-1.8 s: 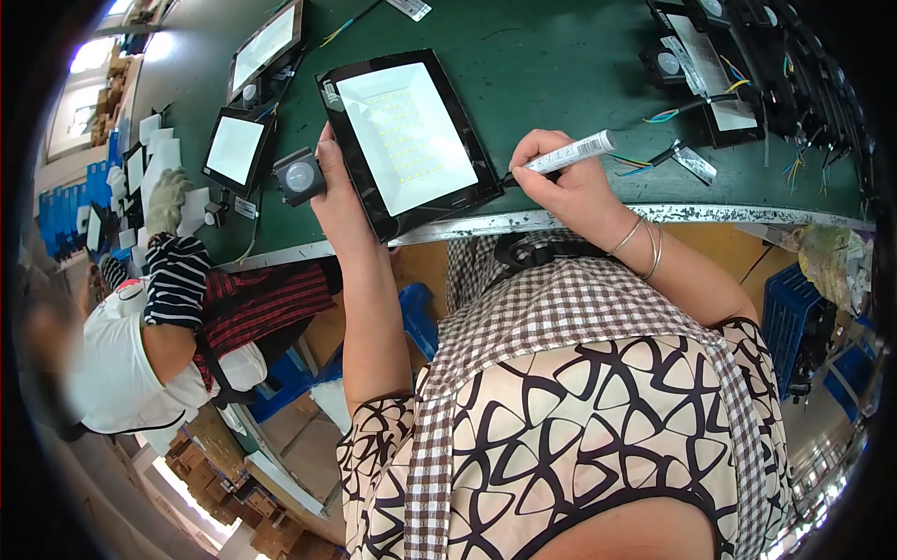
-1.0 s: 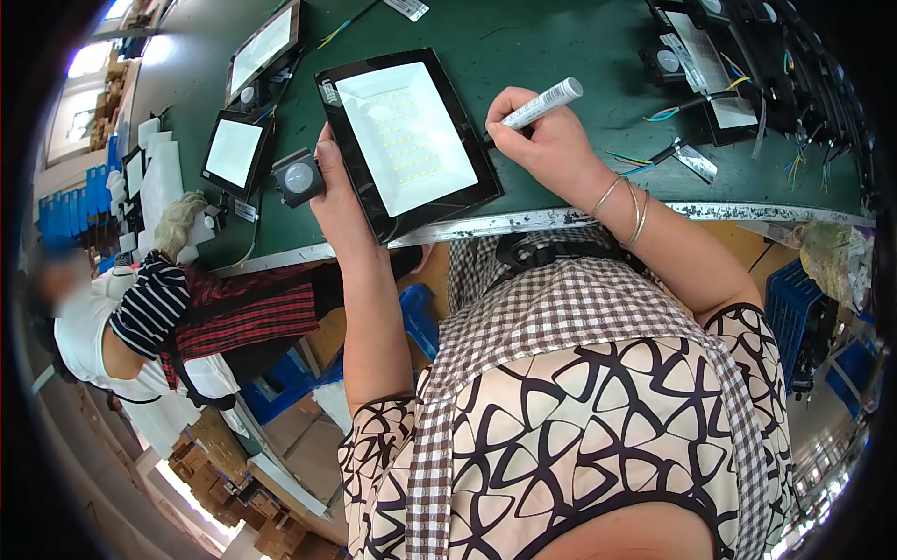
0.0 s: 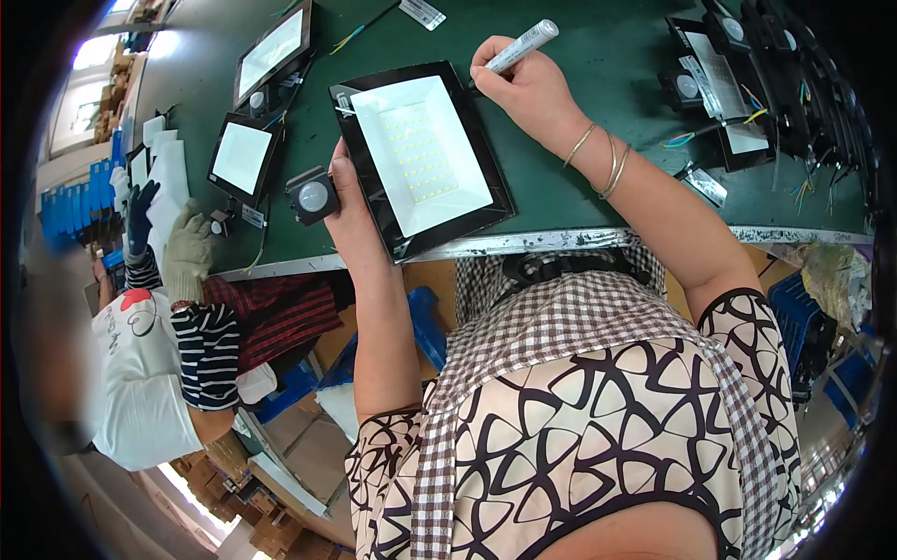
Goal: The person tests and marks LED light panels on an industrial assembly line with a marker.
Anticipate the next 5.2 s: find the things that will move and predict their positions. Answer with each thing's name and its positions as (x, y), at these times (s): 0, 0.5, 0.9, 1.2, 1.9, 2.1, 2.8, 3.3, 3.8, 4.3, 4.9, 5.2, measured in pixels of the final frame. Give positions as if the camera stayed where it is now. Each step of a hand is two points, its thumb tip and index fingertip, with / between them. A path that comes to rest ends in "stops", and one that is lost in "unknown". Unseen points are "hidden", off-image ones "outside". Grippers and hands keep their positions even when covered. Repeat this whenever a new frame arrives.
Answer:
white marker pen with black tip: (514, 52) (539, 39) (549, 85) (542, 83) (530, 65) (531, 59) (547, 158) (533, 178) (507, 118) (470, 72) (549, 177) (542, 181)
black LED floodlight with motion sensor: (421, 157) (418, 160) (417, 187) (418, 188) (419, 189) (418, 187) (378, 210) stops
left hand: (337, 158)/(347, 138) (333, 155)/(354, 136) (332, 170)/(354, 151) (334, 172)/(354, 154) (335, 175)/(360, 155) (334, 174)/(357, 154) (355, 127)/(357, 153) (358, 127)/(360, 150) (358, 128)/(360, 153) stops
right hand: (477, 75)/(482, 80) (496, 54)/(496, 58) (506, 99)/(506, 103) (497, 100)/(498, 103) (487, 82)/(492, 86) (488, 74)/(491, 79) (508, 188)/(510, 187) (496, 206)/(502, 203) (465, 147)/(468, 148) (434, 101)/(443, 103) (504, 199)/(509, 200) (500, 203)/(506, 200)

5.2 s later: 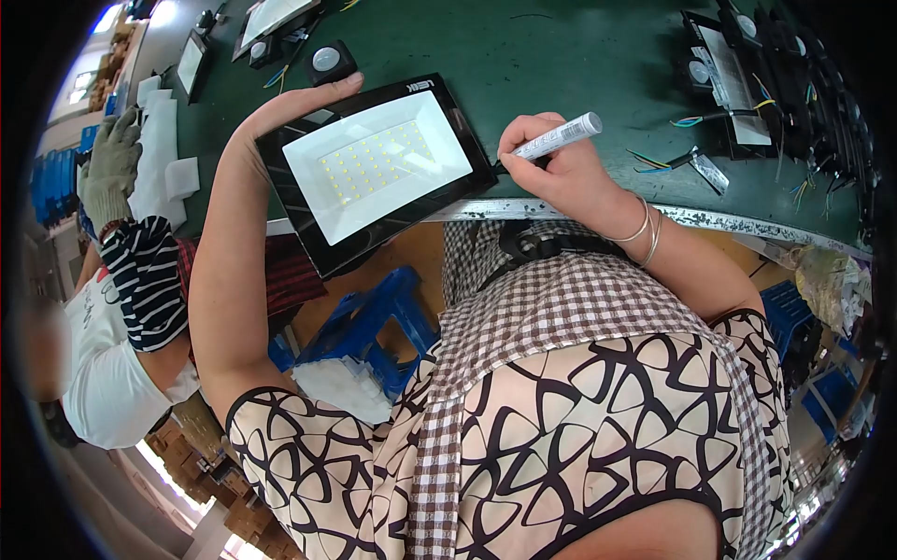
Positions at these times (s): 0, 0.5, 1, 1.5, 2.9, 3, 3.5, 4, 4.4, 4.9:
white marker pen with black tip: (551, 141) (549, 135) (619, 122) (589, 84) (601, 111) (599, 134) (595, 142) (588, 130) (562, 80) (536, 36)
black LED floodlight with motion sensor: (376, 167) (378, 166) (417, 101) (429, 114) (428, 106) (424, 97) stops
left hand: (364, 77)/(356, 106) (364, 79)/(357, 111) (335, 72)/(361, 59) (345, 101)/(358, 96) (343, 108)/(345, 107) (338, 103)/(342, 103) (337, 101)/(345, 102) (343, 94)/(345, 99) stops
right hand: (506, 159)/(512, 158) (508, 159)/(512, 159) (580, 119)/(578, 115) (546, 81)/(547, 85) (554, 113)/(557, 116) (555, 139)/(558, 142) (552, 150)/(556, 151) (542, 138)/(546, 140) (519, 87)/(520, 91) (496, 46)/(500, 50)

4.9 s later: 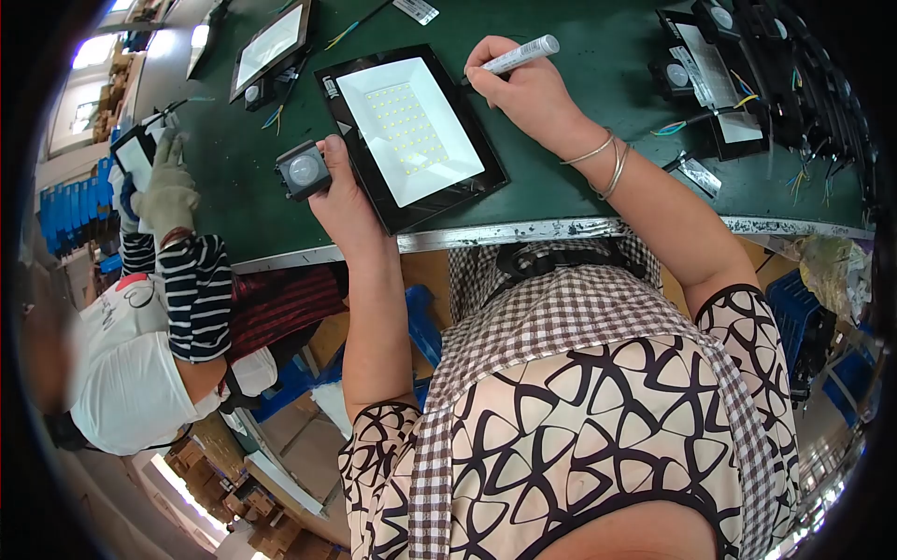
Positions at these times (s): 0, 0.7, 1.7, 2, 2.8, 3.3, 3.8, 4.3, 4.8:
white marker pen with black tip: (510, 60) (603, 108) (600, 106) (595, 102) (600, 91) (597, 95) (596, 94) (603, 79) (603, 168)
black LED floodlight with motion sensor: (411, 133) (385, 102) (435, 130) stops
left hand: (328, 141)/(337, 140) (338, 188)/(323, 170) (485, 232)/(458, 229) (487, 232)/(460, 230) (481, 233)/(454, 228) (480, 232)/(453, 229) (478, 230)/(452, 225) (471, 224)/(446, 221) (469, 224)/(444, 219)
right hand: (472, 75)/(477, 79) (560, 107)/(558, 111) (556, 111)/(557, 114) (552, 107)/(553, 110) (557, 90)/(557, 96) (555, 96)/(556, 100) (554, 98)/(554, 103) (561, 76)/(561, 82) (557, 177)/(561, 177)

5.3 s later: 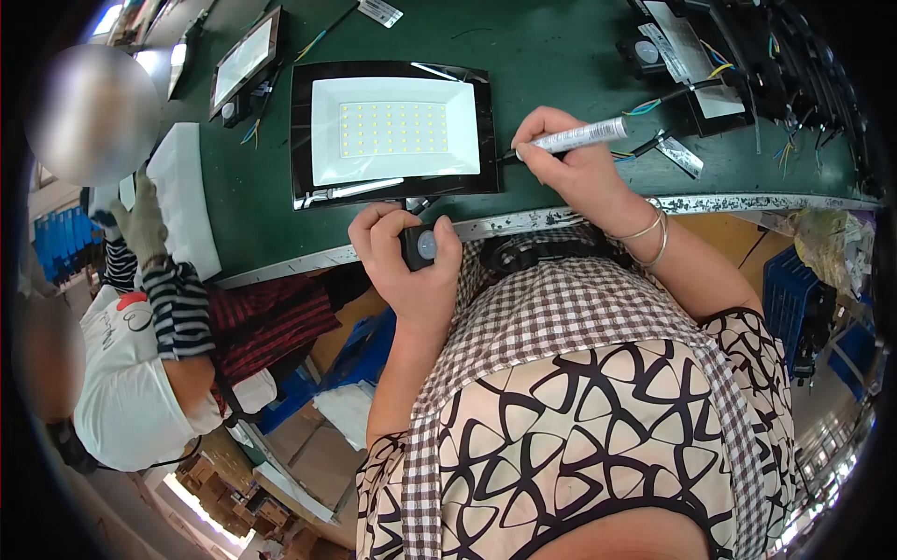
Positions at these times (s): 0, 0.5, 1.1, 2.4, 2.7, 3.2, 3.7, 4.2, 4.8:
white marker pen with black tip: (566, 140) (579, 101) (586, 100) (524, 111) (522, 114) (529, 108) (510, 77) (367, 78) (534, 11)
black LED floodlight with motion sensor: (395, 132) (390, 134) (359, 136) (431, 176) (431, 177) (430, 180) (429, 178) (430, 180) (374, 170)
left hand: (443, 223)/(415, 221) (439, 222)/(412, 222) (377, 206)/(355, 193) (427, 278)/(434, 265) (429, 278)/(434, 267) (429, 280)/(436, 268) (429, 280)/(436, 266) (435, 276)/(441, 266) (365, 268)/(362, 252)
right hand: (521, 152)/(524, 152) (534, 102)/(535, 107) (546, 97)/(545, 100) (482, 134)/(491, 133) (479, 135)/(487, 137) (486, 126)/(491, 129) (461, 101)/(468, 103) (349, 114)/(361, 112) (489, 14)/(493, 20)

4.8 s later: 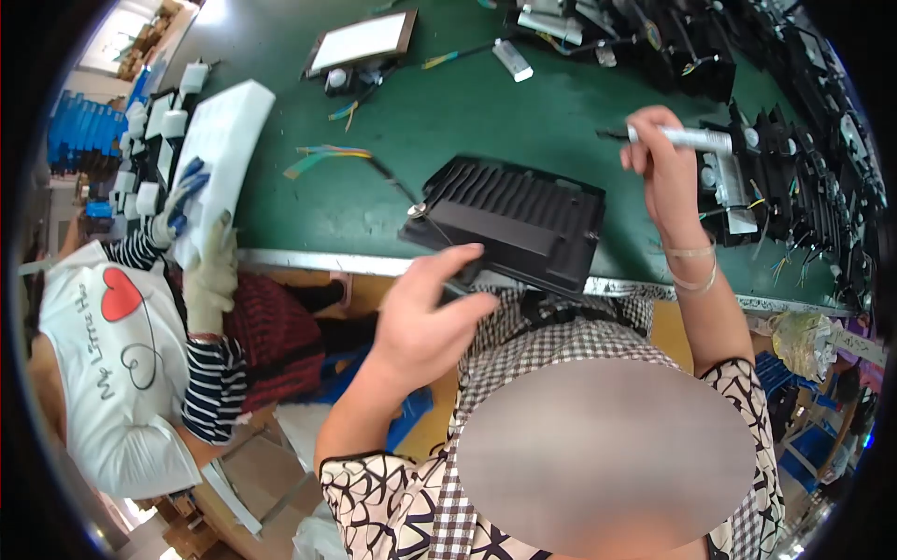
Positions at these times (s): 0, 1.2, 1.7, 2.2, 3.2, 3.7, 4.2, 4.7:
white marker pen with black tip: (670, 137) (664, 249) (669, 244) (682, 235) (645, 156) (641, 152) (655, 191) (635, 206)
black LED floodlight with motion sensor: (510, 221) (360, 116) (360, 116) (360, 116) hidden hidden hidden hidden
black LED floodlight with motion sensor: hidden (531, 35) (548, 19) (504, 35) (533, 181) (534, 182) (514, 163) (515, 160)
left hand: (473, 310)/(485, 298) (495, 2)/(501, 8) outside (437, 2)/(428, 3) (483, 140)/(478, 146) (485, 140)/(481, 147) (461, 133)/(460, 138) (459, 128)/(461, 132)
right hand: (637, 122)/(633, 126) (637, 238)/(640, 238) (641, 235)/(645, 231) (654, 224)/(655, 226) (615, 154)/(614, 159) (612, 148)/(610, 153) (622, 192)/(623, 195) (601, 213)/(602, 214)

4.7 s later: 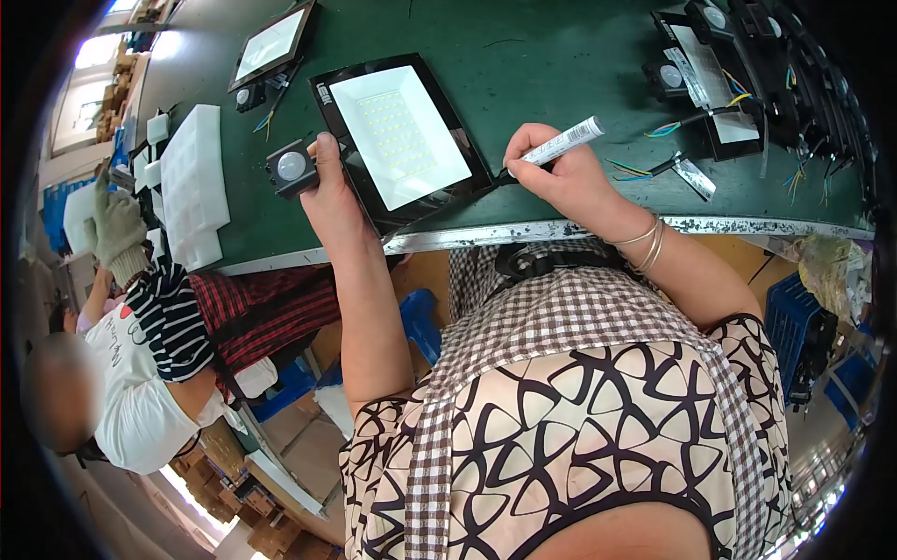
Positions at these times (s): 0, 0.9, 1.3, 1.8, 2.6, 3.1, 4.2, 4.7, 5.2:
white marker pen with black tip: (554, 148) (545, 138) (562, 129) (617, 158) (526, 180) (522, 189) (507, 139) (537, 122) (570, 113)
black LED floodlight with motion sensor: (401, 140) (400, 141) (398, 142) (406, 115) (355, 158) (359, 156) (360, 154) (351, 151) (452, 206)
left hand: (323, 137)/(333, 136) (321, 139)/(332, 142) (316, 149)/(332, 147) (351, 148)/(354, 148) (394, 209)/(356, 225) (398, 212)/(360, 222) (396, 208)/(362, 220) (345, 204)/(332, 207) (373, 170)/(394, 177)
right hand: (512, 169)/(514, 169) (504, 155)/(507, 156) (520, 139)/(521, 143) (569, 155)/(567, 149) (488, 193)/(490, 191) (479, 201)/(484, 197) (467, 148)/(467, 148) (494, 126)/(495, 129) (518, 115)/(518, 115)

